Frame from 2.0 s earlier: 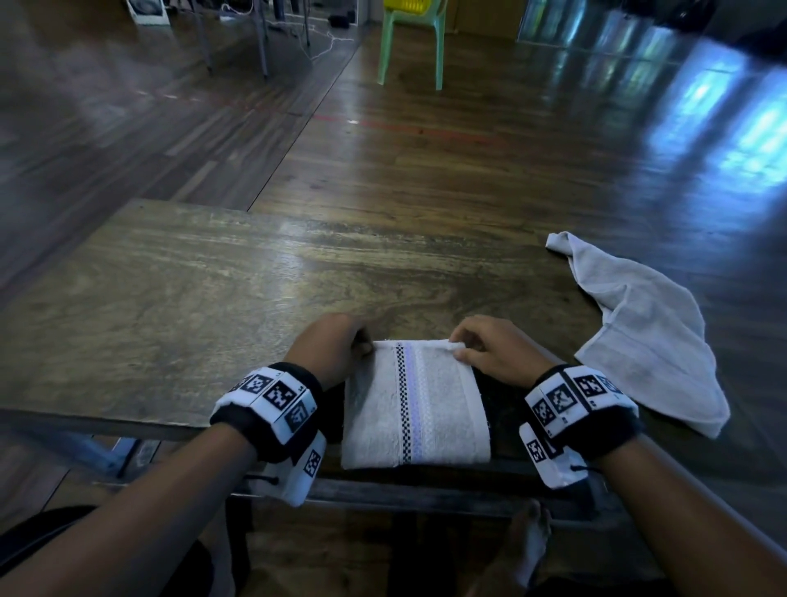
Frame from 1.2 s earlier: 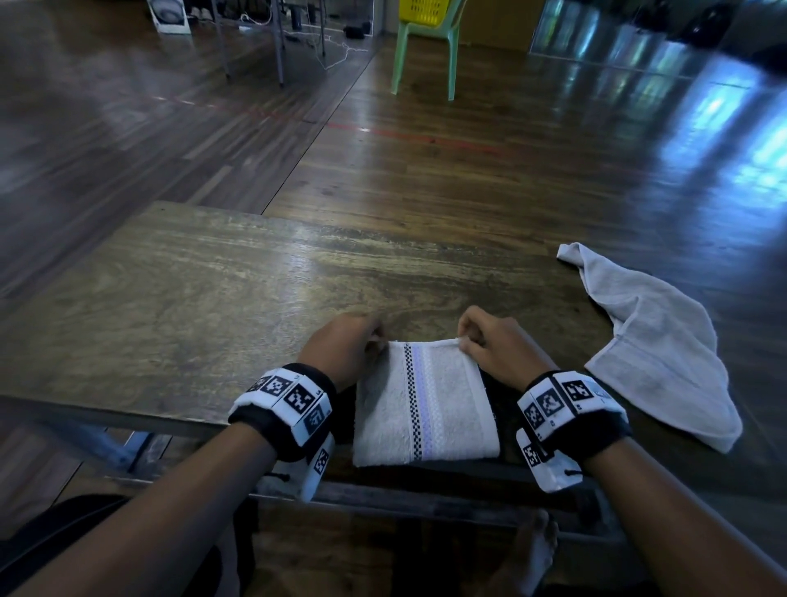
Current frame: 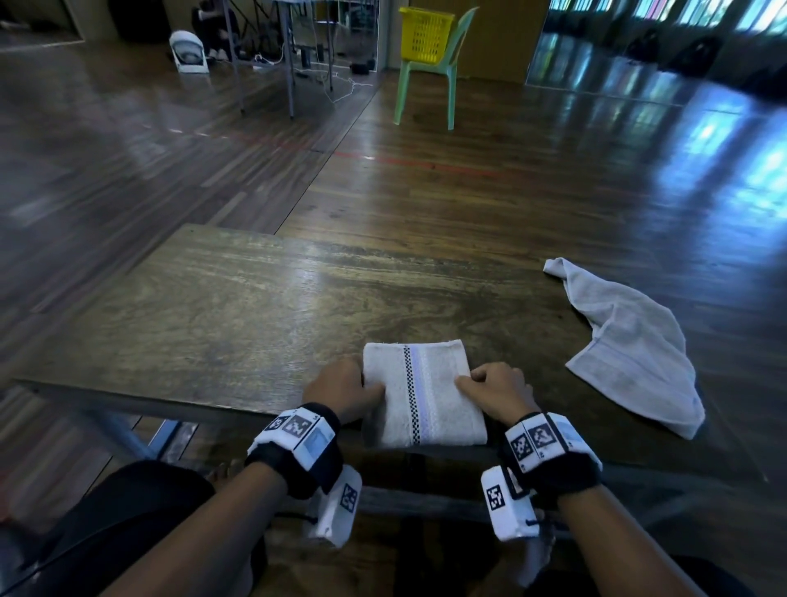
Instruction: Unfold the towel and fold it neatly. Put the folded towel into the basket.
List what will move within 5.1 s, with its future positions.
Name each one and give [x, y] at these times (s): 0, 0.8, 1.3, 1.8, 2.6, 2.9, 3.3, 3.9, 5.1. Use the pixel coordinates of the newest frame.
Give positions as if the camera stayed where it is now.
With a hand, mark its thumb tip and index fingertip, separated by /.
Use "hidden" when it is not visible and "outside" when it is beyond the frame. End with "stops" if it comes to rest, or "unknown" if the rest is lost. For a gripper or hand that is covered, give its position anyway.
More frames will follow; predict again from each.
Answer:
white towel with checkered stripe: [421, 394] [425, 430] outside outside outside outside outside outside hidden
left hand: [382, 385]/[364, 393] [352, 392]/[360, 389] outside unknown
right hand: [456, 379]/[464, 397] [505, 395]/[491, 390] [120, 171]/[137, 193] outside outside outside outside outside outside/[55, 325]

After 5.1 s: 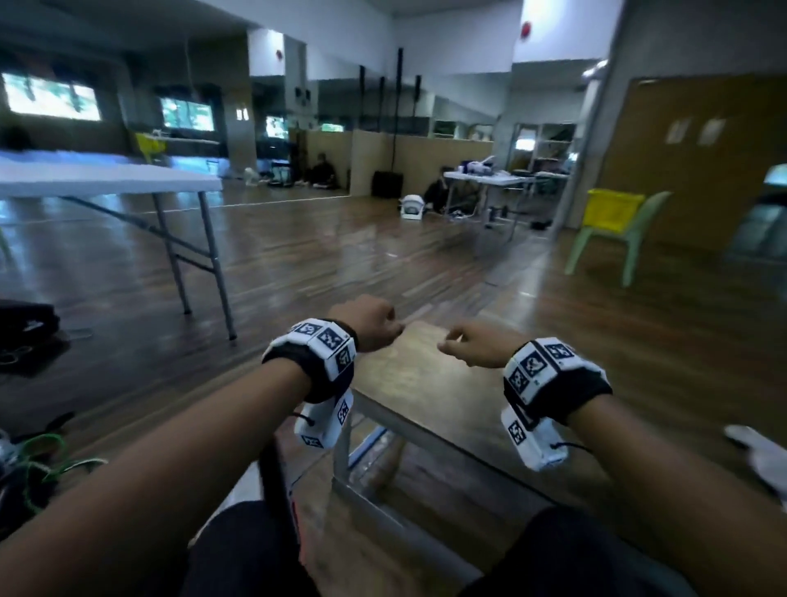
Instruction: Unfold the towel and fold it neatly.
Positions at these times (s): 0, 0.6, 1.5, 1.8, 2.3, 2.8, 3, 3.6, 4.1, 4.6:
white towel with checkered stripe: [767, 458] [767, 458] outside outside outside outside [780, 368] [767, 303] [666, 342] [713, 246]
left hand: [406, 322]/[389, 326] [722, 467]/[675, 464] outside outside outside outside/[784, 142] [759, 109]/[709, 123] outside/[622, 8] [570, 166]/[565, 174] [592, 92]/[592, 96]
right hand: [436, 343]/[447, 350] outside outside outside outside outside outside outside outside outside

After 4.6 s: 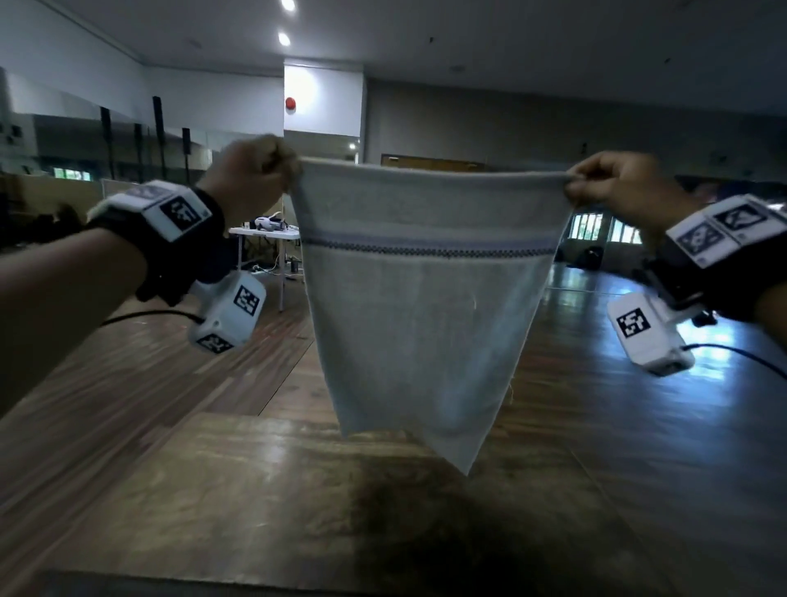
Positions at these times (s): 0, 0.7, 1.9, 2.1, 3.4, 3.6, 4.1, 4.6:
white towel with checkered stripe: [424, 308] [408, 521] [402, 559] [401, 557] [427, 554] [429, 555] [416, 443] [400, 563]
left hand: [296, 163]/[300, 168] [318, 424]/[316, 428] [339, 478]/[334, 478] [334, 476]/[333, 474] [308, 441]/[304, 443] [300, 423]/[300, 423] [321, 379]/[319, 380] [302, 558]/[303, 557]
right hand: [565, 188]/[567, 181] [502, 439]/[499, 437] [467, 496]/[465, 493] [469, 496]/[467, 494] [566, 468]/[555, 460] [573, 444]/[559, 437] [532, 396]/[528, 390] [507, 587]/[503, 581]

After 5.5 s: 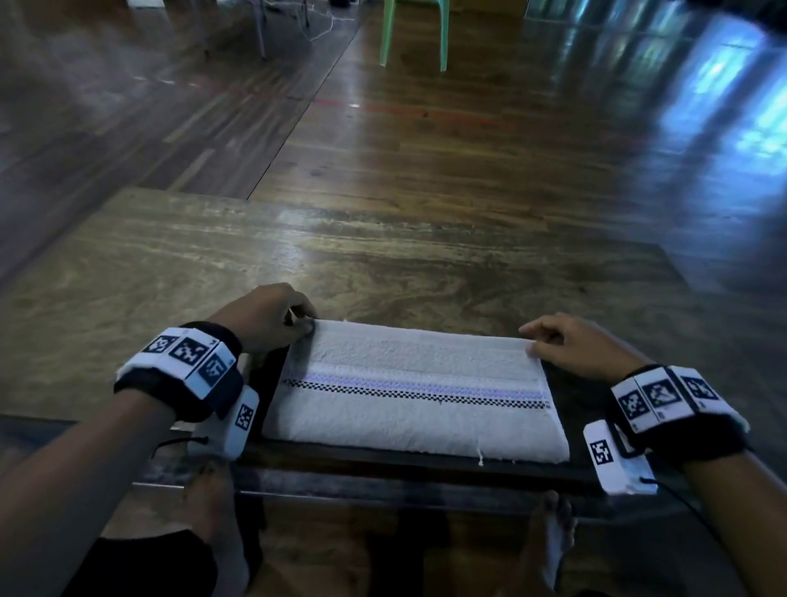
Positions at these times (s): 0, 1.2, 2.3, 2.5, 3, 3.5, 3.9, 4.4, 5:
white towel with checkered stripe: [418, 391] [421, 329] [428, 360] [422, 362] [400, 369] [413, 365] [409, 368] [383, 362] [419, 358]
left hand: [310, 324]/[313, 317] [304, 353]/[311, 349] [317, 372]/[313, 368] [301, 364]/[291, 360] [303, 377]/[274, 389] [308, 376]/[283, 365] [309, 376]/[281, 386] [304, 341]/[301, 323] [476, 441]/[472, 413]
right hand: [527, 348]/[518, 333] [528, 376]/[516, 363] [545, 385]/[539, 416] [524, 365]/[506, 382] [324, 292]/[324, 263] [322, 296]/[315, 287] [327, 302]/[325, 298] [392, 260]/[386, 253] [477, 316]/[474, 316]

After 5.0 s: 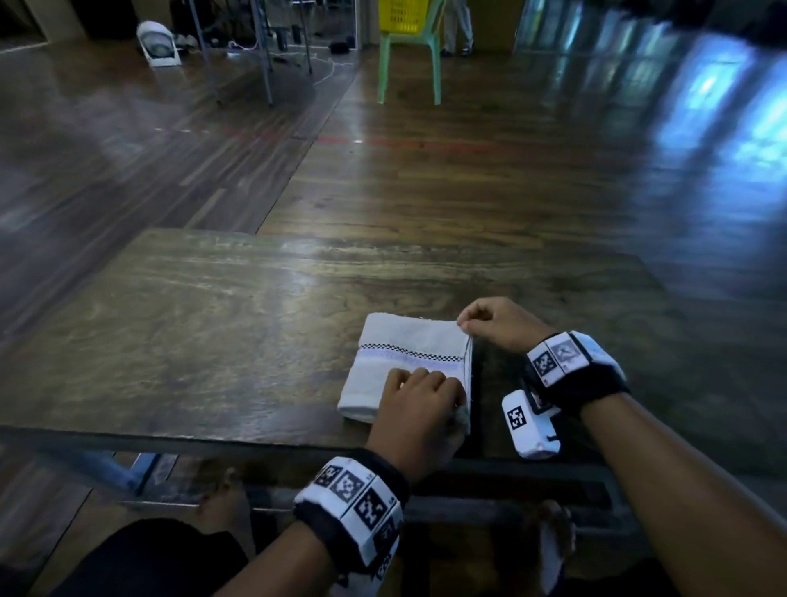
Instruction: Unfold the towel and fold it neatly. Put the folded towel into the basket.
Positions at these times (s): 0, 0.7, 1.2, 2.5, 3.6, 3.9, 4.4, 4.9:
white towel with checkered stripe: [408, 367] [417, 376] [440, 425] [452, 417] [443, 511] [453, 554] hidden outside
left hand: [460, 439]/[456, 414] [408, 362]/[416, 332] [409, 363]/[413, 349] [439, 389]/[427, 347] [393, 479]/[385, 479] [368, 513]/[371, 513] unknown
right hand: [461, 327]/[458, 327] [435, 441]/[432, 420] [495, 373]/[487, 360] [471, 393]/[489, 356] [505, 505]/[496, 487] [562, 532]/[542, 516] unknown

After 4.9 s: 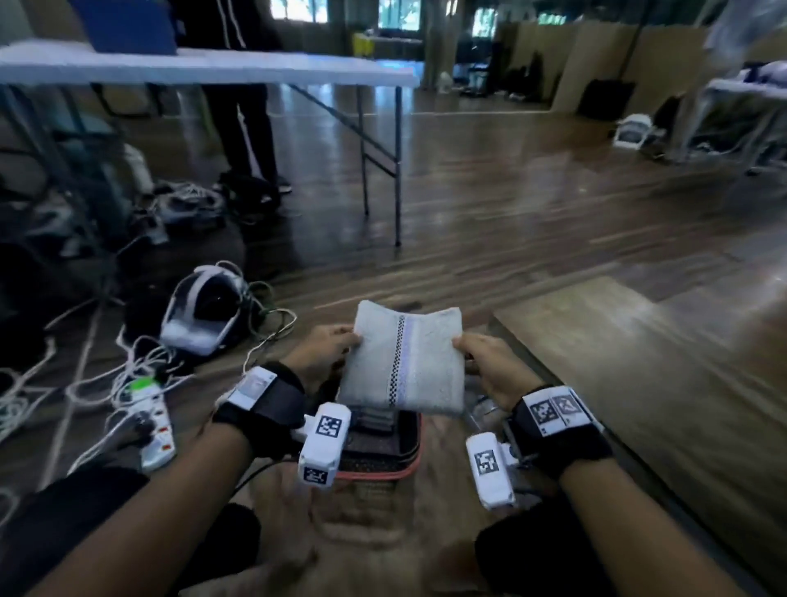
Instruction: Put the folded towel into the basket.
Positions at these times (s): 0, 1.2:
white towel with checkered stripe: [406, 359] [368, 372]
left hand: [361, 340]/[368, 340] [359, 373]/[358, 359]
right hand: [451, 343]/[444, 348] [371, 375]/[380, 358]

